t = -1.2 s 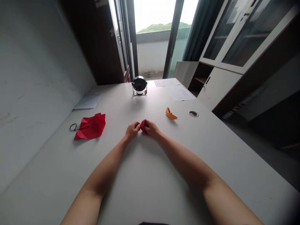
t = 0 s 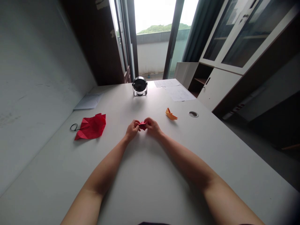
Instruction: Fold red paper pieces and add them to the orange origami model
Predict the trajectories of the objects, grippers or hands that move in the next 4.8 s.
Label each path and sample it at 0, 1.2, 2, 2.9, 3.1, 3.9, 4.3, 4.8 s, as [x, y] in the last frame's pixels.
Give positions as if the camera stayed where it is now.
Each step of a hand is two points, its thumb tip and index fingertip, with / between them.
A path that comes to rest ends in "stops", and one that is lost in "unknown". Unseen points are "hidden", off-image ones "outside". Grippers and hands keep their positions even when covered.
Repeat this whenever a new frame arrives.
red origami paper boat: [142, 126] [142, 123] [142, 126] [138, 125] [141, 128] [137, 123] [138, 123] [139, 124]
left hand: [141, 126]/[140, 124] [140, 124]/[139, 120] [140, 124]/[140, 125] [132, 121]/[132, 122] [135, 123]/[136, 124] [131, 121]/[131, 121] [136, 121]/[136, 119] [134, 120]/[136, 121]

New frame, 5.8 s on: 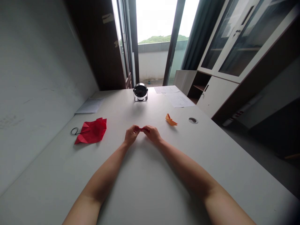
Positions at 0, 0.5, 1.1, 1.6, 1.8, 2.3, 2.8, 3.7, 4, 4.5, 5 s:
red origami paper boat: [142, 130] [142, 130] [141, 129] [139, 128] [139, 128] [139, 128] [139, 128] [138, 130] [139, 128] [139, 126] [149, 121]
left hand: [140, 130]/[140, 129] [140, 130]/[140, 130] [138, 128]/[139, 129] [135, 125]/[136, 128] [138, 127]/[138, 128] [138, 127]/[138, 128] [136, 126]/[138, 127] [130, 123]/[132, 129] [135, 125]/[136, 131] [136, 125]/[138, 130] [135, 126]/[138, 130]
right hand: [143, 130]/[142, 130] [143, 130]/[144, 132] [143, 130]/[145, 134] [142, 132]/[144, 134] [142, 132]/[144, 134] [142, 132]/[144, 135] [142, 131]/[145, 134] [141, 134]/[145, 136] [142, 132]/[145, 135] [143, 130]/[145, 133] [153, 124]/[153, 126]

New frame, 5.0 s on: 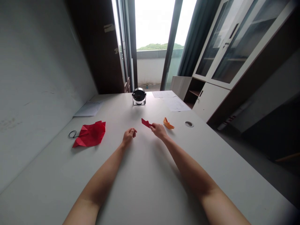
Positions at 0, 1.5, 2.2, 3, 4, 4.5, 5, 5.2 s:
red origami paper boat: [147, 124] [169, 122] stops
creased red paper sheet: [92, 134] [92, 134] [90, 132] [92, 132] [112, 129] [136, 129] [137, 134] [139, 134]
left hand: [134, 129]/[137, 133] [130, 129]/[132, 131] [105, 130]/[101, 127] [97, 132]/[97, 133] [121, 132]/[122, 132] [137, 133]/[139, 135] [137, 143]/[137, 133] [132, 138]/[136, 133]
right hand: [151, 127]/[151, 129] [155, 124]/[156, 127] [144, 134]/[145, 136] [145, 134]/[145, 136] [145, 134]/[145, 137] [153, 127]/[151, 126] [147, 132]/[145, 133] [148, 133]/[148, 135]

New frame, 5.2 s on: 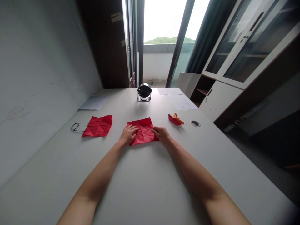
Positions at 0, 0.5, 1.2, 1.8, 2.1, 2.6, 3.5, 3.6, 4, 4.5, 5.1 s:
left hand: [135, 134]/[139, 130] [137, 133]/[139, 130] [139, 134]/[138, 128] [134, 130]/[136, 130] [133, 127]/[133, 127] [134, 129]/[133, 123] [137, 132]/[138, 129] [137, 132]/[137, 129] [139, 134]/[140, 129] stops
right hand: [152, 130]/[152, 132] [146, 137]/[144, 131] [146, 137]/[145, 128] [149, 132]/[150, 131] [151, 129]/[151, 130] [154, 128]/[152, 126] [145, 136]/[142, 131] [145, 136]/[142, 132] [145, 135]/[143, 132] [151, 130]/[150, 126] [154, 127]/[154, 124]

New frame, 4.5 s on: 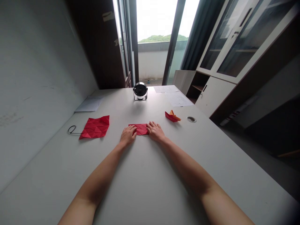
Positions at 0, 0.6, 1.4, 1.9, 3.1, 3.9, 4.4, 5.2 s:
left hand: [136, 133]/[138, 128] [136, 133]/[137, 128] [136, 133]/[134, 122] [136, 133]/[139, 126] [138, 132]/[139, 126] [138, 133]/[139, 124] [137, 129]/[136, 121] [137, 130]/[135, 122]
right hand: [148, 128]/[147, 124] [152, 125]/[151, 122] [152, 124]/[151, 121] [152, 125]/[151, 121] [151, 126]/[149, 122] [145, 129]/[144, 125] [145, 131]/[144, 133] [145, 129]/[145, 132]

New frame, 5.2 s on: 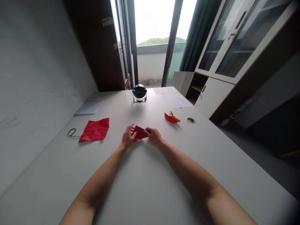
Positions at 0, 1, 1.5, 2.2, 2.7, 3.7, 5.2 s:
left hand: [136, 132]/[135, 124] [137, 135]/[139, 131] [135, 134]/[138, 131] [138, 135]/[141, 131] [138, 135]/[140, 132] [135, 134]/[137, 130] [135, 134]/[137, 131]
right hand: [145, 131]/[145, 134] [143, 136]/[139, 132] [141, 139]/[138, 131] [141, 137]/[139, 130] [143, 134]/[142, 134] stops

